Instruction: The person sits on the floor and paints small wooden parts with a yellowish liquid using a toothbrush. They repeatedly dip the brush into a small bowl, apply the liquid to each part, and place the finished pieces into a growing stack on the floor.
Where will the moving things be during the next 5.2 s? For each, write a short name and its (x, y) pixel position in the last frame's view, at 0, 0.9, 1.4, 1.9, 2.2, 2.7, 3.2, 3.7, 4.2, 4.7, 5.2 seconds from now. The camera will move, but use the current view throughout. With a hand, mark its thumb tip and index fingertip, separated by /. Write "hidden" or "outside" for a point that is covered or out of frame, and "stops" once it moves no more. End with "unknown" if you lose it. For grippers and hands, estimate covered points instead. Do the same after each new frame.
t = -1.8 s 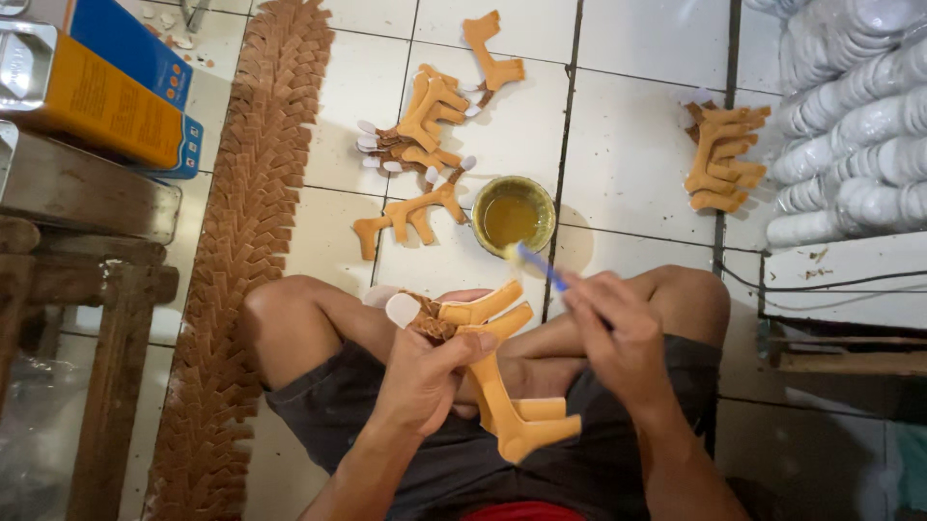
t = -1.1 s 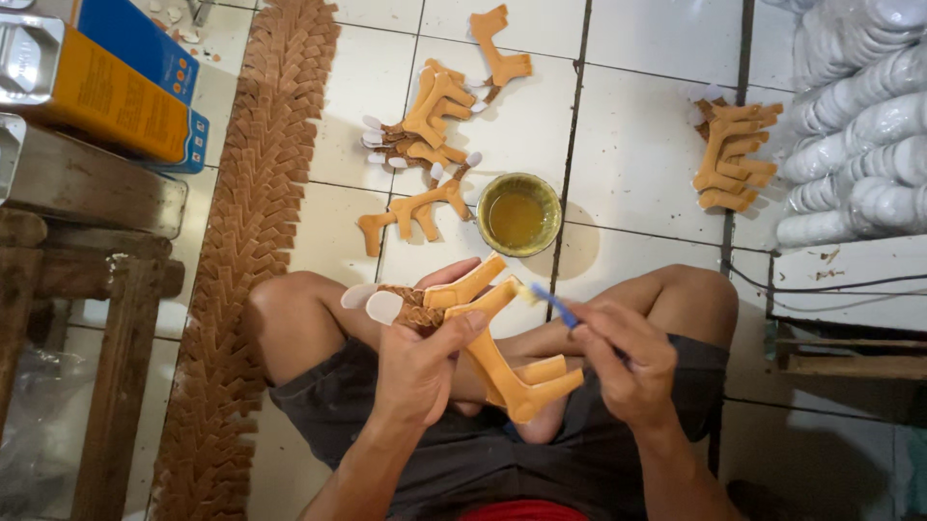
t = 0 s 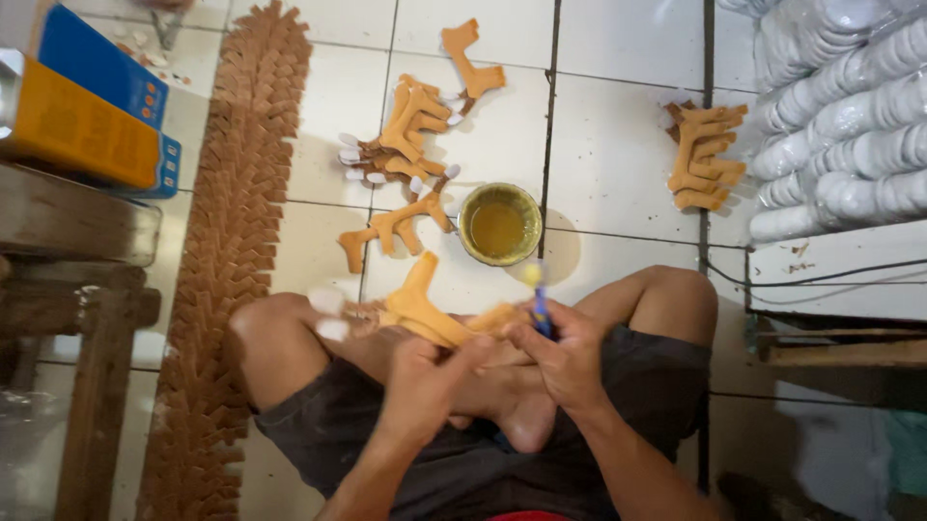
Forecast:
blue and yellow toothbrush: (540, 308) (673, 243) (555, 296) (580, 271) (583, 311) (550, 312) (702, 257) (743, 271) (685, 273) (672, 269) (701, 271)
pair of tan sandal straps: (432, 316) (396, 289) (438, 311) (439, 316) (412, 298) (413, 298) (428, 276) (591, 208) (624, 213) (606, 221) (624, 222)
left hand: (482, 343)/(485, 328) (439, 305)/(438, 280) (485, 341)/(487, 301) (484, 352)/(490, 314) (463, 321)/(457, 277) (464, 324)/(458, 280) (470, 307)/(469, 276) (602, 249)/(601, 227) (647, 233)/(651, 219) (623, 218)/(634, 222) (623, 220)/(635, 209)
right hand: (514, 325)/(516, 314) (683, 274)/(679, 257) (574, 316)/(564, 291) (603, 295)/(599, 277) (601, 331)/(592, 314) (572, 333)/(562, 307) (705, 267)/(695, 249) (742, 283)/(737, 267) (652, 270)/(656, 266) (640, 272)/(640, 266) (657, 271)/(660, 280)

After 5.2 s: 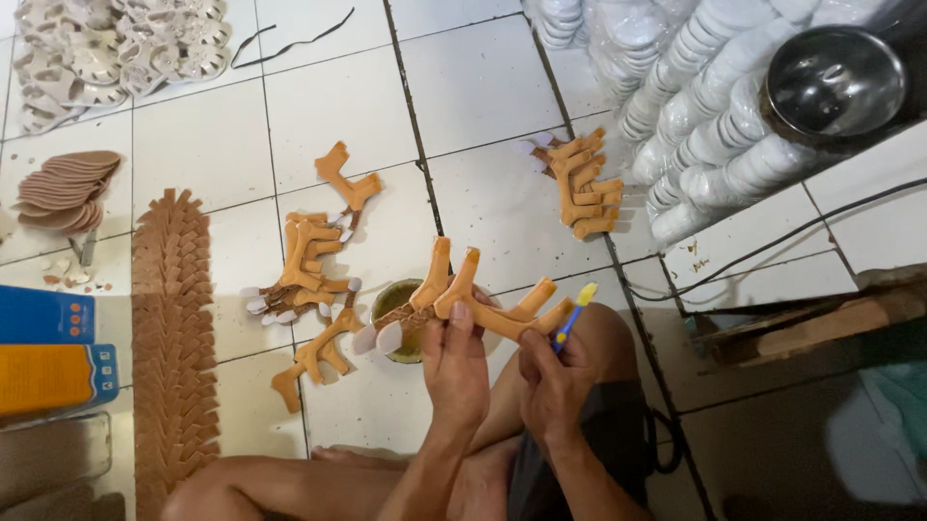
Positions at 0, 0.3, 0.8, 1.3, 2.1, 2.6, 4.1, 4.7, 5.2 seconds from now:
blue and yellow toothbrush: (571, 320) (566, 310) (659, 299) (658, 293) (656, 282) (655, 283) (638, 274) (631, 273) (483, 366)
pair of tan sandal straps: (472, 304) (486, 301) (547, 214) (575, 200) (579, 198) (576, 201) (550, 220) stops
pair of tan sandal straps: (316, 349) (316, 349) (316, 349) (316, 349) (316, 349) (316, 349) (326, 342) (328, 352) (291, 374)
left hand: (456, 309)/(468, 294) (472, 301)/(482, 282) (534, 208)/(535, 207) (563, 196)/(567, 199) (572, 195)/(569, 203) (567, 197)/(562, 197) (320, 347)/(317, 339) (302, 363)/(306, 345) (307, 379)/(307, 370)
right hand: (531, 333)/(536, 342) (541, 330)/(544, 324) (661, 306)/(659, 286) (655, 300)/(652, 284) (655, 294)/(646, 277) (653, 293)/(643, 278) (617, 278)/(614, 295) (614, 277)/(610, 295) (473, 386)/(471, 367)

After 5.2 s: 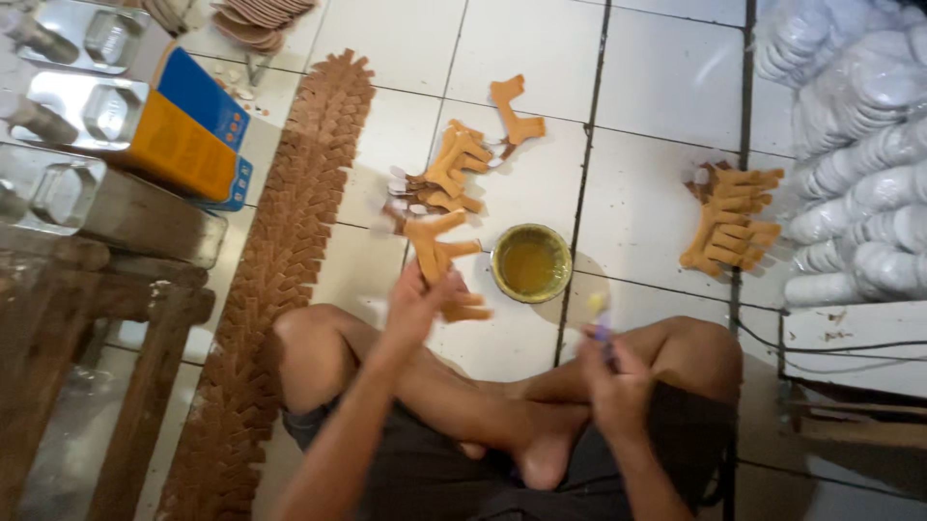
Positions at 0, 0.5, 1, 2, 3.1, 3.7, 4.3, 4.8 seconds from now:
blue and yellow toothbrush: (603, 333) (557, 359) (572, 342) (614, 343) (589, 345) (552, 293) (668, 294) (556, 341)
pair of tan sandal straps: (433, 260) (467, 303) (478, 314) (505, 319) (487, 343) (427, 342) (413, 347) (486, 385)
left hand: (455, 271)/(452, 263) (499, 316)/(494, 309) (466, 296)/(481, 282) (459, 291)/(488, 279) (464, 306)/(482, 299) (410, 327)/(405, 312) (428, 336)/(422, 311) (501, 362)/(502, 321)
right hand: (587, 345)/(587, 329) (531, 365)/(538, 342) (543, 353)/(541, 348) (585, 361)/(582, 359) (564, 356)/(562, 348) (561, 307)/(553, 305) (675, 303)/(677, 283) (574, 361)/(568, 334)

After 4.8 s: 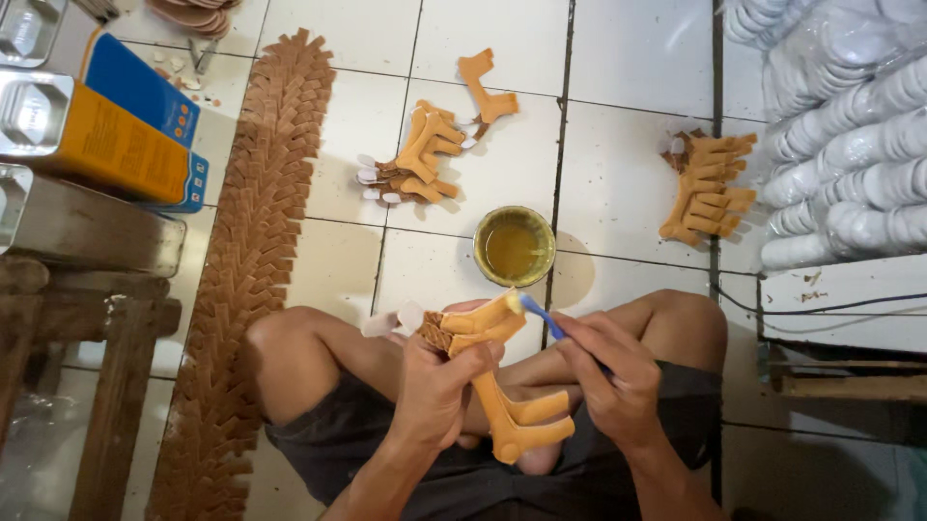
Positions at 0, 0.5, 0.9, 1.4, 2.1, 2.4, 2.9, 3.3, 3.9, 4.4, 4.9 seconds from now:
blue and yellow toothbrush: (549, 321) (551, 326) (606, 306) (550, 324) (558, 330) (622, 321) (577, 325) (571, 333) (603, 307) (562, 330) (569, 319)
pair of tan sandal straps: (485, 376) (489, 384) (479, 358) (473, 365) (495, 373) (484, 345) (480, 316) (455, 321) (439, 321) (440, 328) (456, 322)
left hand: (494, 348)/(493, 306) (502, 356)/(499, 310) (474, 323)/(470, 288) (478, 331)/(468, 289) (496, 338)/(490, 296) (474, 307)/(463, 266) (524, 353)/(526, 326) (505, 355)/(504, 320) (488, 347)/(488, 313) (484, 349)/(479, 311) (494, 354)/(490, 320)
right hand: (568, 341)/(561, 314) (571, 344)/(563, 319) (601, 333)/(584, 319) (568, 349)/(560, 320) (589, 346)/(584, 328) (595, 350)/(583, 328) (546, 340)/(545, 332) (590, 356)/(582, 329) (619, 329)/(613, 303) (587, 353)/(578, 329) (593, 343)/(593, 325)

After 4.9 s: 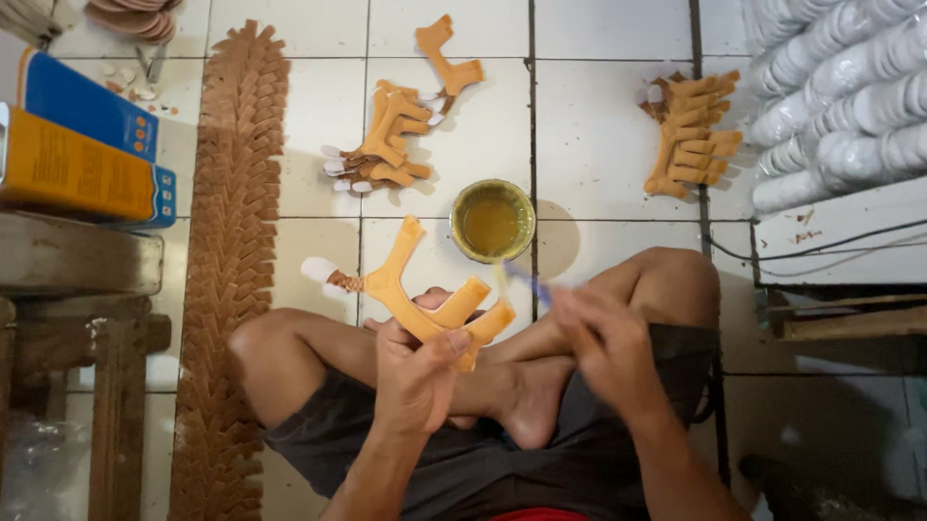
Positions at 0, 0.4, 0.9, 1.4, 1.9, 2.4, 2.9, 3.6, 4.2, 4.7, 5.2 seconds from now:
blue and yellow toothbrush: (537, 289) (730, 242) (736, 239) (712, 234) (699, 239) (701, 234) (698, 228) (700, 225) (698, 204) (697, 207) (680, 218)
pair of tan sandal straps: (408, 308) (477, 248) (627, 163) (668, 131) stops
bundle of tan sandal straps: (384, 139) (384, 139) (384, 139) (384, 139) (384, 139) (384, 139) (384, 139) (384, 139) (394, 131) (379, 220) (359, 239)
left hand: (459, 335)/(453, 301) (511, 285)/(512, 278) (629, 207)/(625, 179) (661, 162)/(673, 134) (659, 158)/(666, 135) (652, 137)/(640, 134) (654, 142)/(649, 138) (626, 136)/(615, 115) (403, 130)/(368, 110) (379, 225)/(358, 212) (444, 63)/(430, 68)
right hand: (564, 311)/(562, 293) (736, 255)/(726, 234) (744, 250)/(724, 229) (716, 248)/(705, 233) (703, 252)/(692, 237) (706, 246)/(696, 231) (703, 242)/(694, 228) (700, 240)/(687, 230) (697, 224)/(682, 216) (696, 225)/(680, 218) (682, 234)/(671, 228)

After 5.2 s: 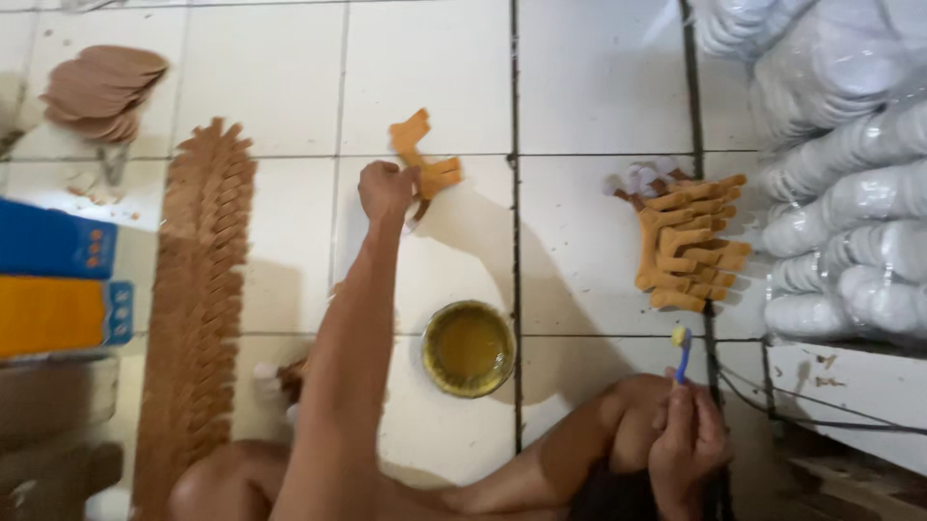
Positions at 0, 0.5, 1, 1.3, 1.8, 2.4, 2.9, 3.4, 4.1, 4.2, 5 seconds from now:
blue and yellow toothbrush: (681, 365) (670, 375) (675, 376) (671, 375) (675, 377) (692, 376) (683, 380) (676, 383) (685, 377) (691, 377) (683, 385)
bundle of tan sandal straps: (294, 381) (294, 381) (294, 381) (294, 381) (294, 381) (294, 381) (294, 381) (294, 381) (294, 381) (294, 381) (337, 349)
tan sandal strap with white tips: (422, 162) (440, 165) (567, 228) (567, 240) (576, 248) (576, 249) (576, 249) (583, 250) (586, 244) stops
left hand: (413, 168)/(400, 170) (441, 165)/(431, 168) (568, 226)/(563, 222) (568, 242)/(560, 237) (577, 252)/(562, 242) (545, 251)/(525, 230) (548, 239)/(531, 229) (579, 232)/(564, 232) (492, 241)/(478, 222) (423, 277)/(406, 255) (314, 357)/(310, 355)
right hand: (684, 387)/(670, 374) (675, 396)/(667, 383) (680, 397)/(672, 383) (677, 397)/(669, 381) (678, 399)/(671, 383) (695, 402)/(682, 383) (691, 406)/(679, 392) (682, 403)/(671, 390) (686, 402)/(669, 390) (692, 406)/(676, 388) (682, 415)/(665, 399)

